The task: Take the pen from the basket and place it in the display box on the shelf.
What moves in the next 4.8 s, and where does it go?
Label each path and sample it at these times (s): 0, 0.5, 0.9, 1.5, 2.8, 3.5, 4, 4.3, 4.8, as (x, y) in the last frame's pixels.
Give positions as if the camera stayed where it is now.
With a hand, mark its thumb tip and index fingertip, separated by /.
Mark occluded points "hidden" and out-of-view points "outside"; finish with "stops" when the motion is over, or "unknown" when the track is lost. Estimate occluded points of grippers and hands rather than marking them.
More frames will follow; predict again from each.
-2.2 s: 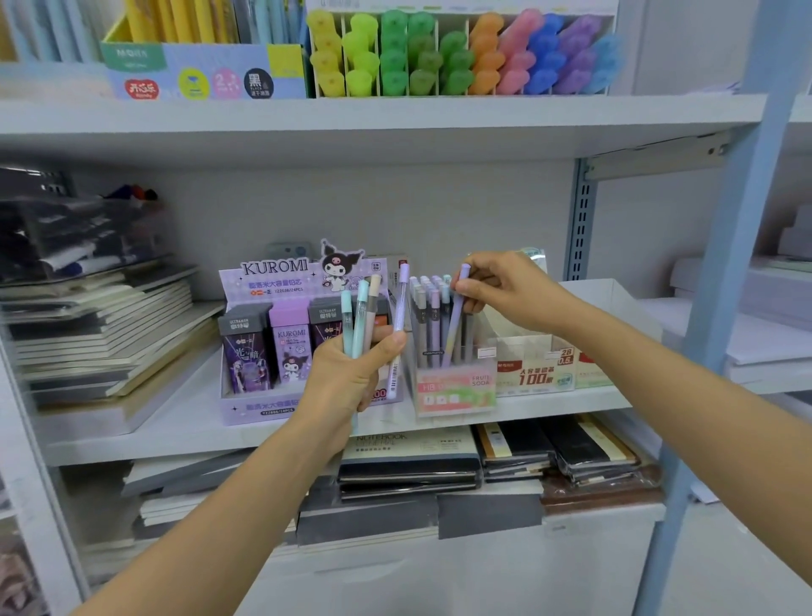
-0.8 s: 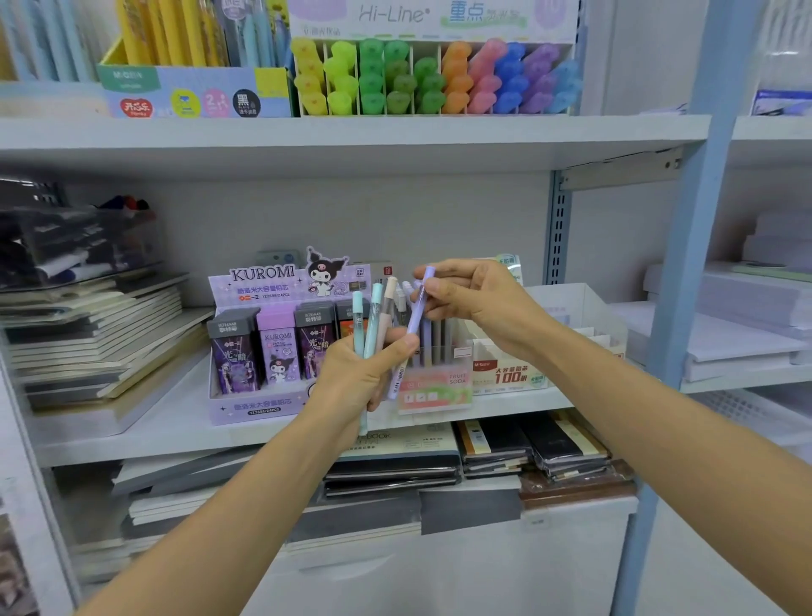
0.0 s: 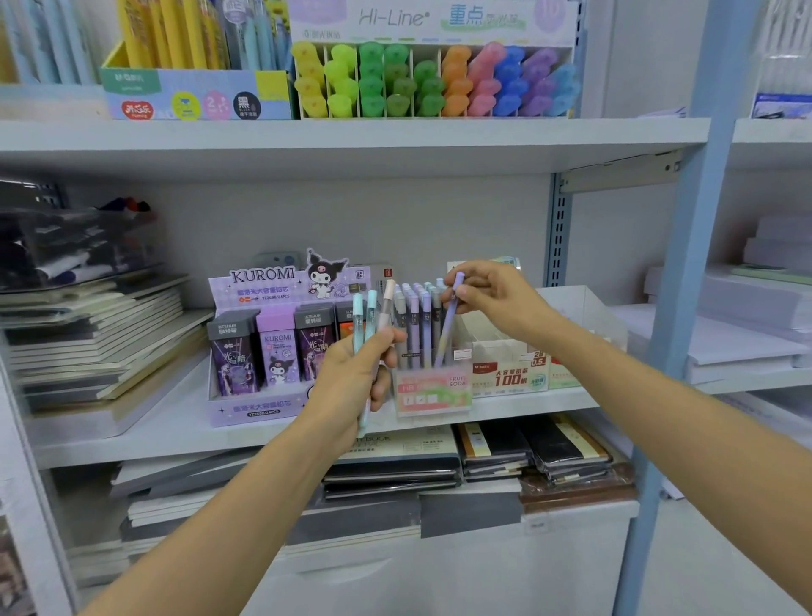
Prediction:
purple pen: (448, 320) (439, 338) stops
pale pink pen: (383, 321) (387, 331) (405, 332) (450, 299) hidden (447, 343) stops
light blue pen: (369, 338) (371, 344) (389, 343) (388, 345) (402, 348) (437, 296) (416, 325) (418, 325) (406, 340)
light blue pen: (359, 345) (357, 352) (373, 356) (372, 359) (389, 366) (355, 386) stops
left hand: (388, 330)/(406, 339) (389, 335)/(408, 341) (406, 335)/(425, 343) (411, 336)/(422, 340) (419, 340)/(441, 348) (377, 355)/(383, 374) (362, 356)/(369, 368) (353, 357)/(370, 363) (361, 356)/(375, 366)
right hand: (458, 290)/(446, 283) (446, 301)/(433, 288) (419, 298)/(410, 289) (480, 266)/(471, 252) (413, 315)/(403, 310) (462, 258)/(460, 247) (423, 293)/(419, 287) (422, 296)/(418, 287) (407, 308)/(408, 296)

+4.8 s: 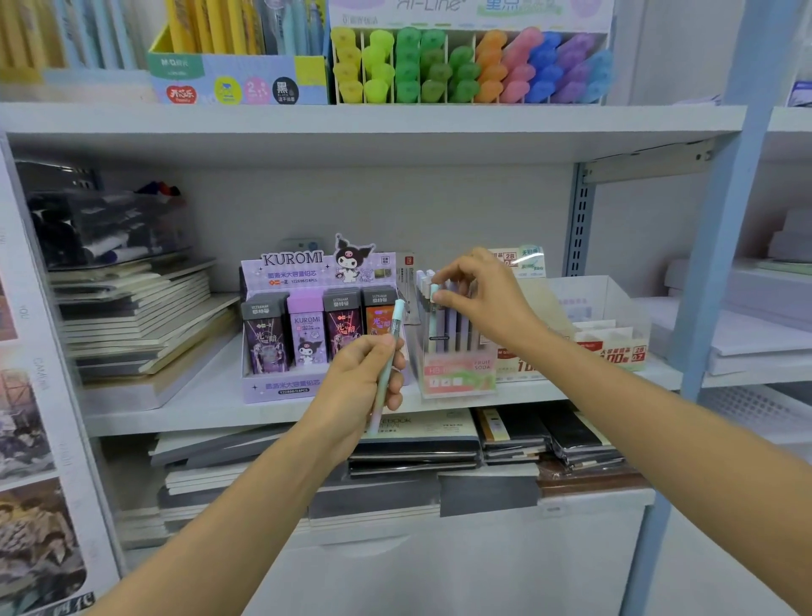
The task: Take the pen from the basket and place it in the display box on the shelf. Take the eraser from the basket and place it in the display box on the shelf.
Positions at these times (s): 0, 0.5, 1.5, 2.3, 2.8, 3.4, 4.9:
light blue pen: (386, 366) (452, 290) (440, 320) hidden hidden hidden hidden
left hand: (391, 337)/(405, 347) (416, 337)/(423, 315) (426, 376)/(437, 325) outside outside outside outside
right hand: (435, 292)/(436, 281) (485, 247)/(475, 249) (439, 299)/(436, 283) outside outside outside outside

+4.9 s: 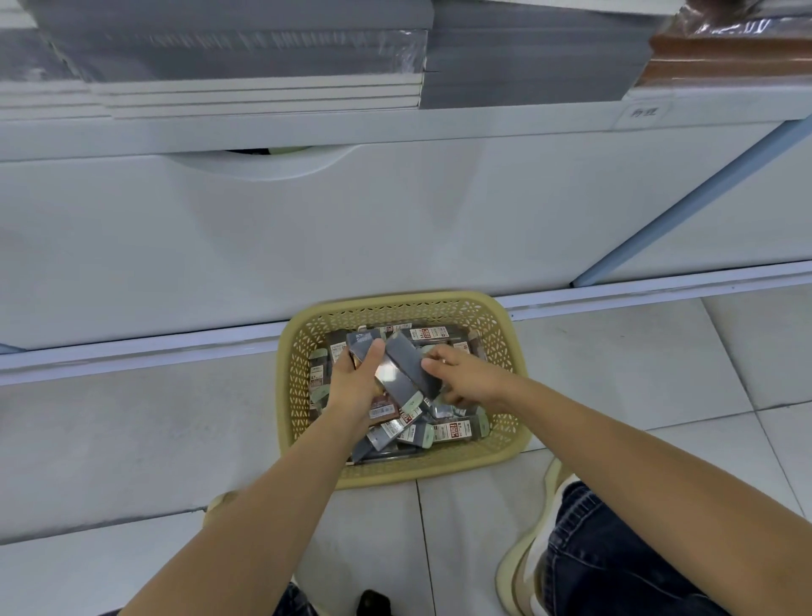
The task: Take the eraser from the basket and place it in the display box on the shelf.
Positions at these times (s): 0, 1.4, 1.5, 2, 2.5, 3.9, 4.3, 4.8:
orange holographic lead case: (372, 377) (362, 384) (371, 366) (418, 296) hidden hidden hidden hidden
bunch of green-capped grey lead cases: (412, 365) (433, 302) (441, 297) (493, 232) hidden hidden hidden hidden
left hand: (383, 342)/(383, 346) (411, 308)/(413, 347) (432, 306)/(421, 316) (499, 276)/(478, 243) unknown
right hand: (424, 359)/(422, 368) (448, 280)/(447, 277) (454, 274)/(459, 279) (532, 184)/(513, 188) unknown

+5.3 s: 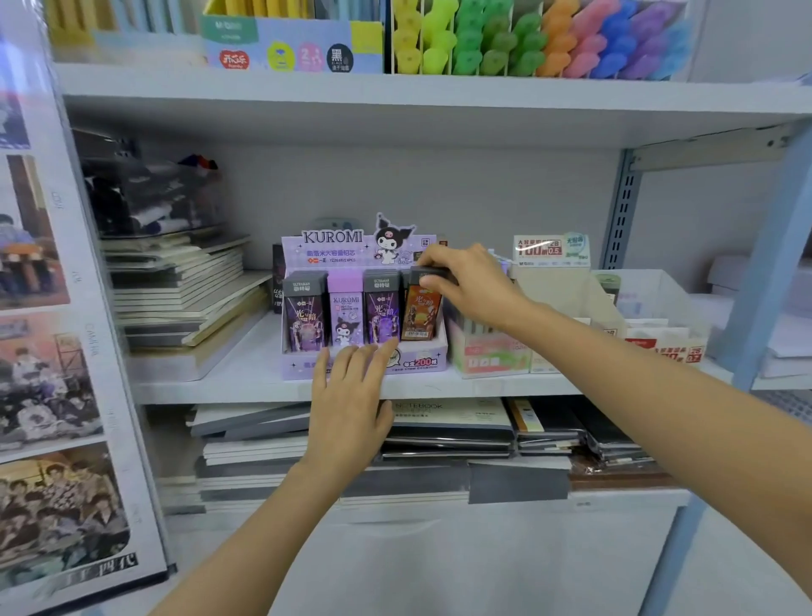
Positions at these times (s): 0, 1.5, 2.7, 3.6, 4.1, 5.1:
white-capped grey lead case: hidden outside outside outside outside (571, 388)
green-capped grey lead case: hidden outside outside outside outside (674, 298)
green-capped grey lead case: hidden outside outside outside outside (682, 302)
left hand: (382, 403)/(388, 344) outside outside outside outside (562, 344)/(580, 349)
right hand: (421, 275)/(420, 269) outside outside outside outside (682, 271)/(667, 259)

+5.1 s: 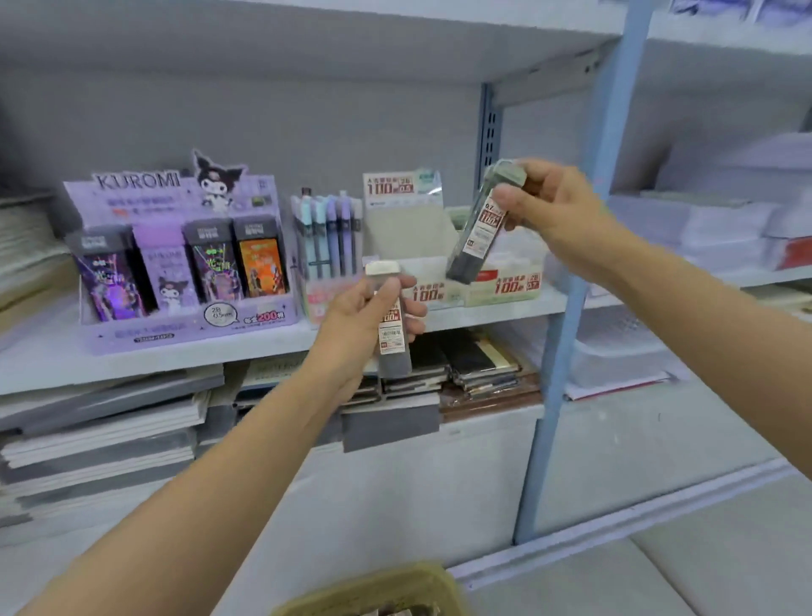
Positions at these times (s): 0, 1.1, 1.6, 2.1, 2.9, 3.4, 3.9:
white-capped grey lead case: (390, 321) (413, 266) (416, 191) (385, 234) hidden hidden hidden
left hand: (393, 280)/(413, 284) (431, 251)/(427, 245) (376, 259)/(379, 239) (356, 310)/(365, 250) outside outside outside
right hand: (495, 196)/(483, 184) (475, 180)/(472, 174) (438, 152)/(433, 155) (384, 213)/(382, 206) (325, 560)/(331, 565) outside outside

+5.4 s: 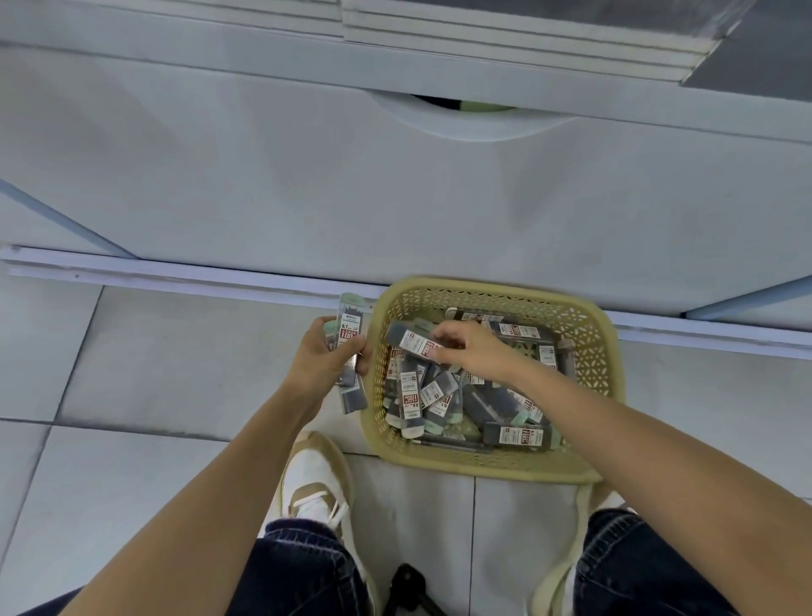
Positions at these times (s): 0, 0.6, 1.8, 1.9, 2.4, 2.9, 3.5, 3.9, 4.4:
bunch of grey lead cases: (349, 353) (351, 356) (406, 350) (411, 354) (410, 404) (390, 390) (419, 388) (434, 364) hidden
white-capped grey lead case: (410, 396) (410, 396) (433, 341) (439, 350) (446, 400) (410, 369) (434, 381) (461, 353) outside
green-capped grey lead case: (420, 344) (415, 370) (478, 345) (492, 323) (504, 292) (495, 338) (493, 370) (542, 299) hidden
left hand: (364, 336)/(355, 328) (366, 341)/(356, 331) (427, 329)/(416, 322) (435, 335)/(423, 318) (460, 386)/(448, 357) (410, 344)/(411, 338) (476, 355)/(453, 343) (501, 323)/(483, 295) unknown
right hand: (426, 355)/(421, 343) (420, 379)/(406, 358) (468, 354)/(457, 333) (487, 332)/(476, 314) (503, 306)/(494, 290) (500, 356)/(489, 336) (508, 379)/(498, 358) (572, 283)/(560, 264) unknown

